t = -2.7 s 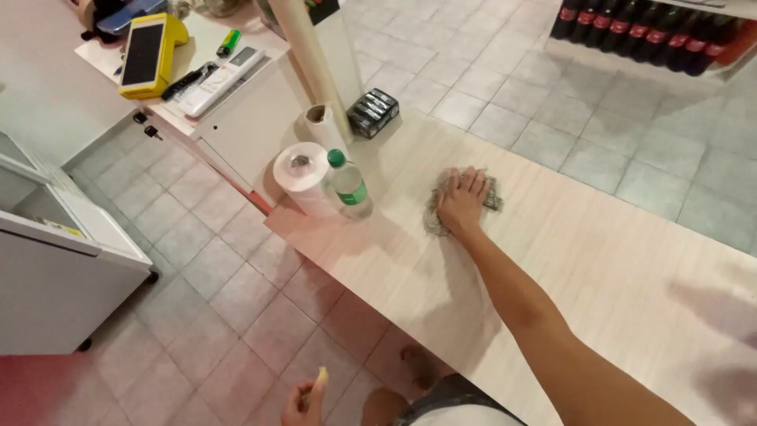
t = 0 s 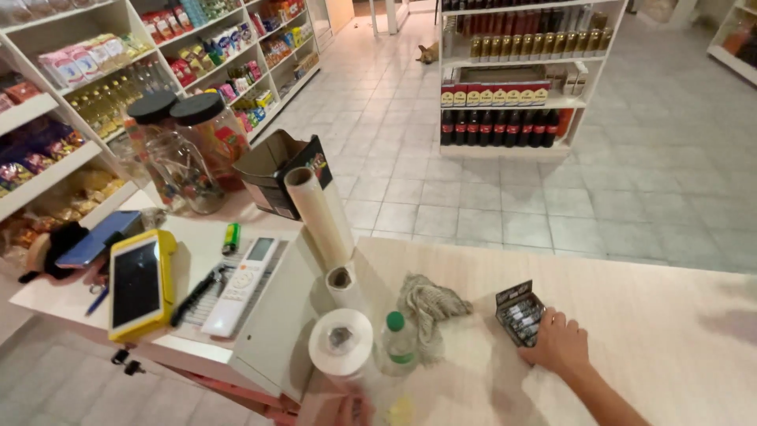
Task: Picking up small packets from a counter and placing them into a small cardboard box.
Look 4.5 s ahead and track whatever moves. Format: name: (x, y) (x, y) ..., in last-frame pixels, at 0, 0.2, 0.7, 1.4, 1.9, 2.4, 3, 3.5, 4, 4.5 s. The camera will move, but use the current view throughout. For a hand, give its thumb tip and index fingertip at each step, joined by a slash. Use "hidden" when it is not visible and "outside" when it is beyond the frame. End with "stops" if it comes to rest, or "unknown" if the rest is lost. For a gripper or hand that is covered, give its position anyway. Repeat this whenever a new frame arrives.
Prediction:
black cardboard Mentos display box: (522, 315) (550, 359) (553, 374) stops
black Mentos roll: hidden hidden (545, 357) (605, 349) (608, 363) (629, 363) stops
black Mentos roll: hidden hidden hidden hidden hidden (586, 381) (630, 386) (629, 379) (645, 375) (645, 375)
black Mentos roll: hidden hidden hidden hidden hidden hidden hidden hidden (608, 406) (633, 398)
left hand: (361, 398)/(349, 391) (359, 414)/(361, 415) outside (552, 392)/(553, 381) (557, 397)/(552, 372) (576, 393)/(581, 379) (564, 410)/(563, 391) (558, 410)/(556, 386) (601, 418)/(600, 398) (564, 420)/(566, 405)
right hand: (518, 353)/(550, 317) (527, 392)/(571, 347) (560, 376)/(555, 363) (617, 356)/(609, 347) (620, 371)/(613, 357) (596, 403)/(590, 373) (643, 397)/(633, 378) (642, 393)/(638, 377) (623, 422)/(617, 394) (646, 410)/(640, 394)

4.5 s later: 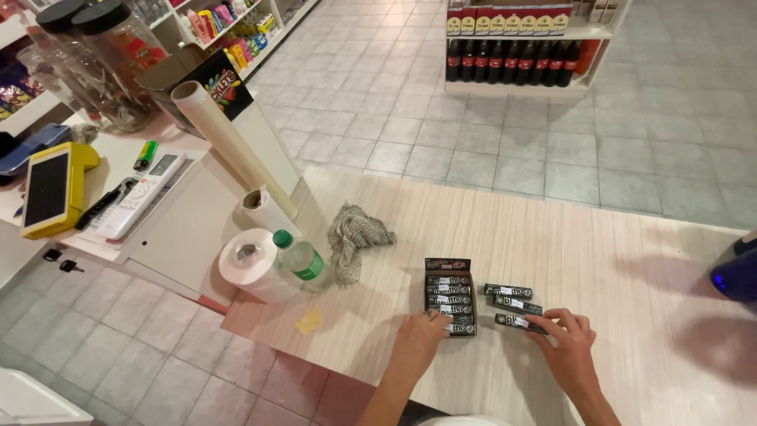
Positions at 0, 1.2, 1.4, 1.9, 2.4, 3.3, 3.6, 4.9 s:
black Mentos roll: (519, 323) (513, 308) stops
black Mentos roll: hidden (497, 335) (508, 326) (511, 320) stops
left hand: (447, 335)/(451, 323) (494, 340)/(493, 322) (478, 329)/(477, 313) (447, 322)/(447, 303) (453, 305)/(438, 281) (461, 300)/(435, 268) (466, 303)/(441, 268) (456, 285)/(453, 275)
right hand: (529, 334)/(525, 320) (502, 344)/(497, 324) (515, 338)/(513, 320) (514, 330)/(517, 313) (468, 338)/(460, 318) (445, 352)/(450, 330) (448, 352)/(445, 322) (515, 289)/(521, 280)

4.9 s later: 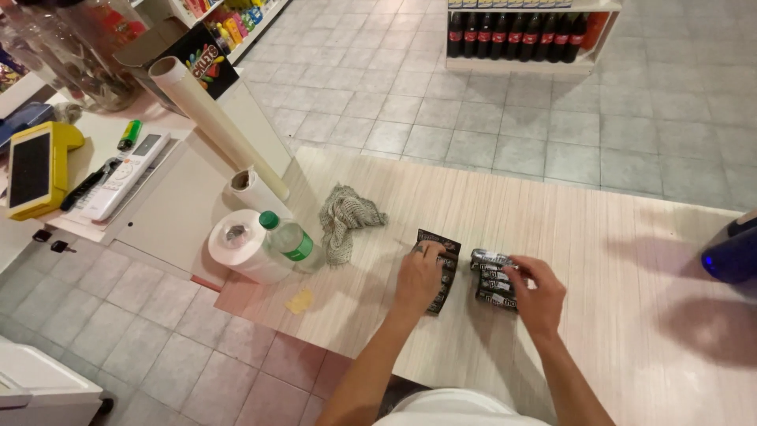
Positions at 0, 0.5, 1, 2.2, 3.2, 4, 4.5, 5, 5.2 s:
black Mentos roll: hidden hidden hidden (468, 279) (494, 262) (504, 249) stops
left hand: (445, 262)/(442, 253) (440, 263)/(440, 258) (436, 271)/(444, 263) (453, 289)/(458, 264) (426, 283)/(432, 264) (424, 293)/(427, 278) (425, 289)/(429, 279) (423, 281)/(430, 276) (430, 285)/(432, 278)
right hand: (504, 267)/(509, 258) (518, 268)/(519, 256) (532, 274)/(527, 263) (474, 288)/(476, 269) (480, 266)/(475, 256) (513, 235)/(516, 227) (521, 242)/(516, 240) (436, 290)/(431, 274) (441, 286)/(436, 275)

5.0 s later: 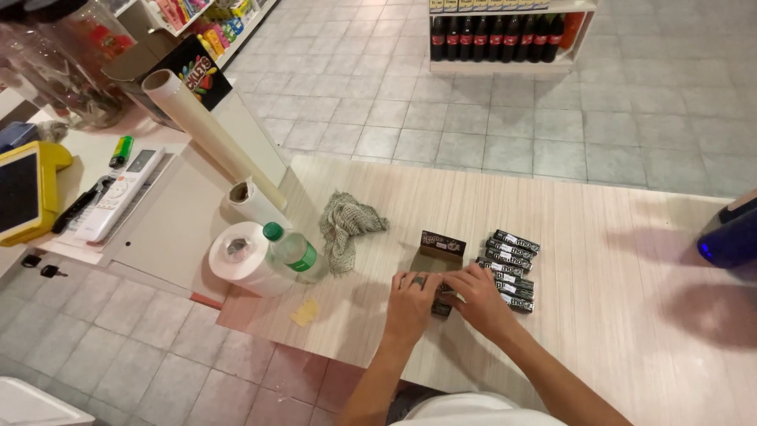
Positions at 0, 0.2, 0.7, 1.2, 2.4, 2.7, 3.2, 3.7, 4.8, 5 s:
black Mentos roll: hidden (446, 289) (525, 233) stops
black Mentos roll: hidden hidden (435, 300) (434, 296) (517, 272) (522, 274) (522, 274) (522, 274) (518, 263) (474, 269)
black Mentos roll: hidden hidden (433, 309) (433, 309) (441, 291) (469, 294) (458, 316) (444, 306) (451, 308) (451, 308)
left hand: (431, 287)/(438, 282) (439, 290)/(440, 283) (426, 308)/(428, 294) (429, 305)/(429, 293) (423, 297)/(430, 290) (455, 296)/(462, 288) (440, 327)/(433, 303) (428, 314)/(427, 312) (428, 310)/(437, 307) (433, 310)/(437, 308)
right hand: (444, 295)/(439, 279) (450, 291)/(444, 281) (531, 236)/(528, 226) (516, 250)/(507, 241) (521, 281)/(524, 266) (480, 305)/(477, 285) (467, 327)/(467, 311) (454, 304)/(453, 302) (527, 279)/(526, 263) (484, 279)/(483, 265)

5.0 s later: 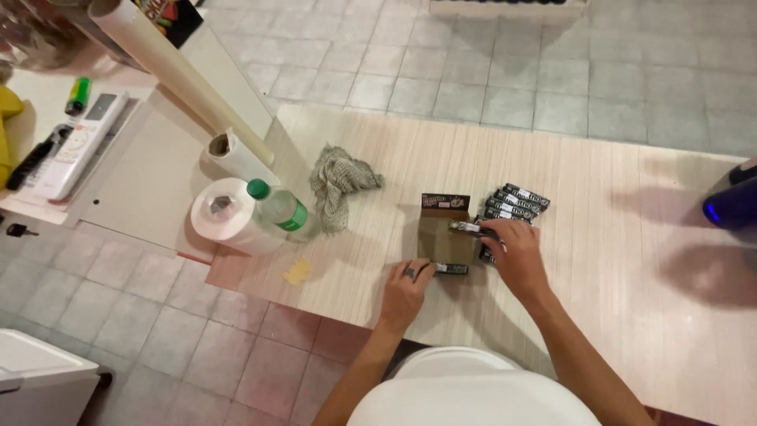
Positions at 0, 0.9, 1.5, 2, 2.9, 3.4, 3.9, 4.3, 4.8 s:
black Mentos roll: (504, 249) (504, 249) (504, 249) (504, 248) (504, 247) (504, 256) (454, 236) stops
black Mentos roll: (505, 261) (505, 261) (500, 263) (447, 243) (452, 249) stops
black Mentos roll: (473, 228) (451, 259) stops
left hand: (428, 270)/(433, 268) (436, 276)/(433, 261) (430, 274)/(435, 263) (430, 271)/(436, 263) (454, 278)/(446, 244) (454, 278)/(436, 232) (446, 278)/(430, 235) (445, 278)/(435, 236) (454, 278)/(435, 238)
right hand: (482, 238)/(482, 225) (503, 255)/(501, 247) (508, 279)/(512, 265) (463, 251)/(460, 239) (515, 262)/(519, 246) (511, 268)/(513, 256) (464, 241)/(459, 233) (464, 247)/(458, 239) (512, 254)/(516, 240)

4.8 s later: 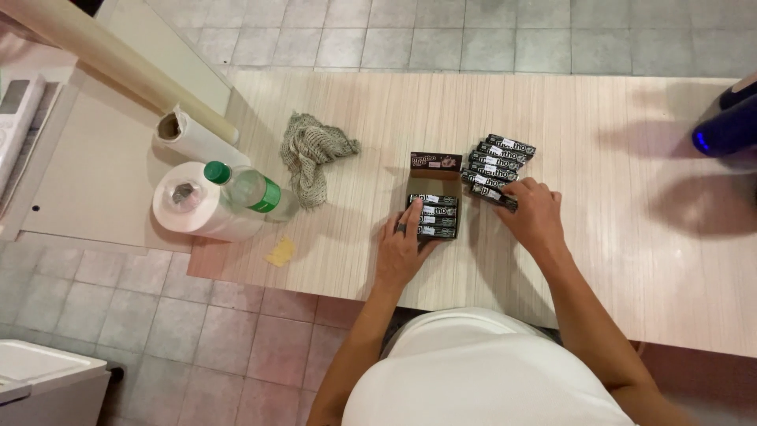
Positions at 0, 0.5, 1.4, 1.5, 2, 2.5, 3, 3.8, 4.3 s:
black Mentos roll: (485, 180) (485, 181) (484, 182) (485, 187) (436, 180) stops
black Mentos roll: (494, 196) (439, 182) (433, 190) stops
black Mentos roll: (492, 170) (492, 170) (492, 170) (492, 170) (492, 170) (492, 170) (490, 165) (445, 204) (434, 228)
left hand: (441, 240)/(418, 201) (432, 241)/(424, 204) (440, 240)/(425, 206) (440, 240)/(425, 206) (437, 239)/(425, 204) (439, 239)/(425, 204) (439, 239)/(426, 206) (431, 237)/(420, 227) (425, 236)/(423, 228)
right hand: (499, 208)/(503, 193) (453, 191)/(451, 183) (489, 194)/(495, 182) (493, 198)/(497, 187) (447, 183)/(447, 177) (442, 180)/(441, 186) (484, 174)/(484, 164) (455, 210)/(454, 199) (442, 233)/(439, 229)

